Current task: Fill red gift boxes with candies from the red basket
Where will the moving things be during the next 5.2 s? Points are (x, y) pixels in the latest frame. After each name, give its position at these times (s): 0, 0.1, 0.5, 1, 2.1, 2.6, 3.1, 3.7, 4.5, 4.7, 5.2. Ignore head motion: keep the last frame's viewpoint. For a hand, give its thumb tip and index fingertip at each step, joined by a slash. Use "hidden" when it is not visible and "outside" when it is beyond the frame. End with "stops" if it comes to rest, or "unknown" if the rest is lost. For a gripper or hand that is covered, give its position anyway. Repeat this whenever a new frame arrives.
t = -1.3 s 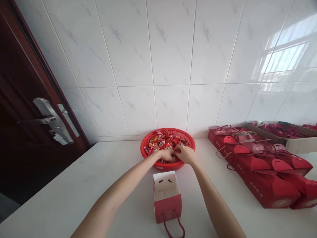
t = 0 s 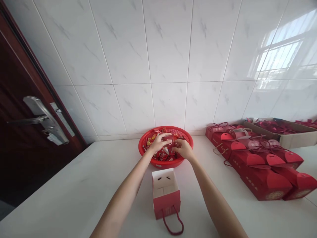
left hand: (172, 140)/(172, 134) (172, 140)/(172, 134) (168, 137)/(168, 134) (168, 141)/(170, 139) (171, 154)/(174, 152) (169, 152)/(173, 150) (171, 139)/(171, 138) (171, 138)/(171, 137) (166, 148)/(170, 149) (170, 158)/(171, 156) (174, 161)/(169, 161)
right hand: (173, 148)/(172, 144) (173, 149)/(172, 145) (173, 153)/(171, 150) (176, 158)/(171, 161) (175, 142)/(180, 142) (179, 138)/(180, 138) (176, 138)/(179, 142) (176, 138)/(177, 139) (175, 137)/(177, 138) (177, 136)/(178, 136) (180, 135)/(181, 135)

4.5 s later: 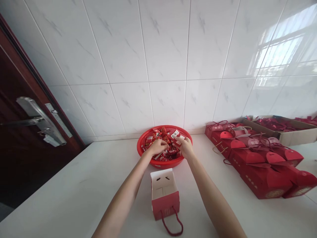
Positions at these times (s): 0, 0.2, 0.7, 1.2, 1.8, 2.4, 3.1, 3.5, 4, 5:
left hand: (165, 147)/(169, 149) (169, 157)/(170, 156) (173, 160)/(168, 160) (174, 151)/(175, 153) (176, 155)/(178, 152) (176, 158)/(176, 156) (172, 157)/(176, 156) (164, 142)/(166, 139) (162, 139)/(165, 137) (169, 152)/(171, 147)
right hand: (173, 136)/(176, 137) (176, 135)/(177, 136) (179, 135)/(180, 134) (181, 133)/(183, 133) (181, 134)/(183, 133) (180, 134)/(182, 133) (180, 134)/(182, 133) (180, 134)/(181, 132) (178, 135)/(180, 134) (177, 135)/(176, 135)

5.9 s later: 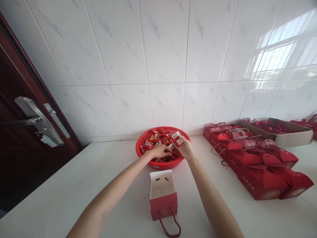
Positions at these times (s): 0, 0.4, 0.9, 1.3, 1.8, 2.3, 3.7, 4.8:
red gift box with cord handles: (163, 198) (163, 198) (163, 198) (163, 198) (163, 198) (163, 198) (163, 198) (160, 192)
handful of red wrapped candies: (177, 138) (175, 140) (174, 142) (176, 141) (182, 139) (181, 139) (178, 144) (158, 185)
left hand: (172, 155)/(170, 156) (169, 138)/(170, 140) (167, 139)/(167, 131) (166, 139)/(170, 141) (169, 158)/(174, 151) (170, 158)/(173, 155) (159, 172)/(160, 173) (154, 166)/(157, 164)
right hand: (178, 134)/(178, 135) (175, 136)/(176, 137) (171, 140)/(172, 138) (174, 137)/(177, 137) (181, 135)/(183, 136) (180, 135)/(182, 136) (175, 140)/(176, 141) (154, 163)/(156, 166)

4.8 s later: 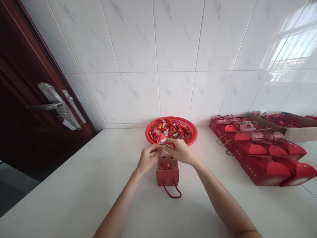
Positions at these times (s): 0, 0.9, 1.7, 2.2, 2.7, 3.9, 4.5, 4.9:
red gift box with cord handles: (167, 172) (168, 172) (168, 173) (169, 172) (168, 173) (159, 173) (162, 174) (161, 174)
left hand: (163, 149)/(165, 149) (161, 150)/(163, 150) (154, 158)/(162, 152) (164, 162)/(166, 159) (168, 164)/(168, 156) (158, 162)/(154, 168) (163, 166)/(158, 165) (152, 151)/(155, 147)
right hand: (163, 146)/(165, 149) (170, 143)/(169, 145) (177, 163)/(181, 163) (175, 164)/(173, 158) (172, 168)/(170, 162) (170, 176)/(176, 176) (170, 174)/(168, 167) (168, 175)/(167, 169)

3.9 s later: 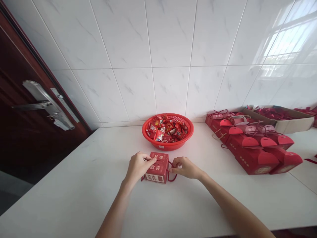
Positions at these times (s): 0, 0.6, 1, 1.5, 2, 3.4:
red gift box with cord handles: (157, 169) (159, 170) (159, 170) (171, 166) (179, 168) (306, 184)
left hand: (156, 158)/(152, 164) (160, 161)/(156, 161) (149, 148)/(152, 143) (165, 152)/(169, 142) (179, 161)/(178, 152) (178, 175)/(180, 178)
right hand: (167, 171)/(174, 171) (167, 169)/(165, 162) (166, 169)/(165, 164) (165, 153)/(177, 156) (180, 152)/(184, 155) outside

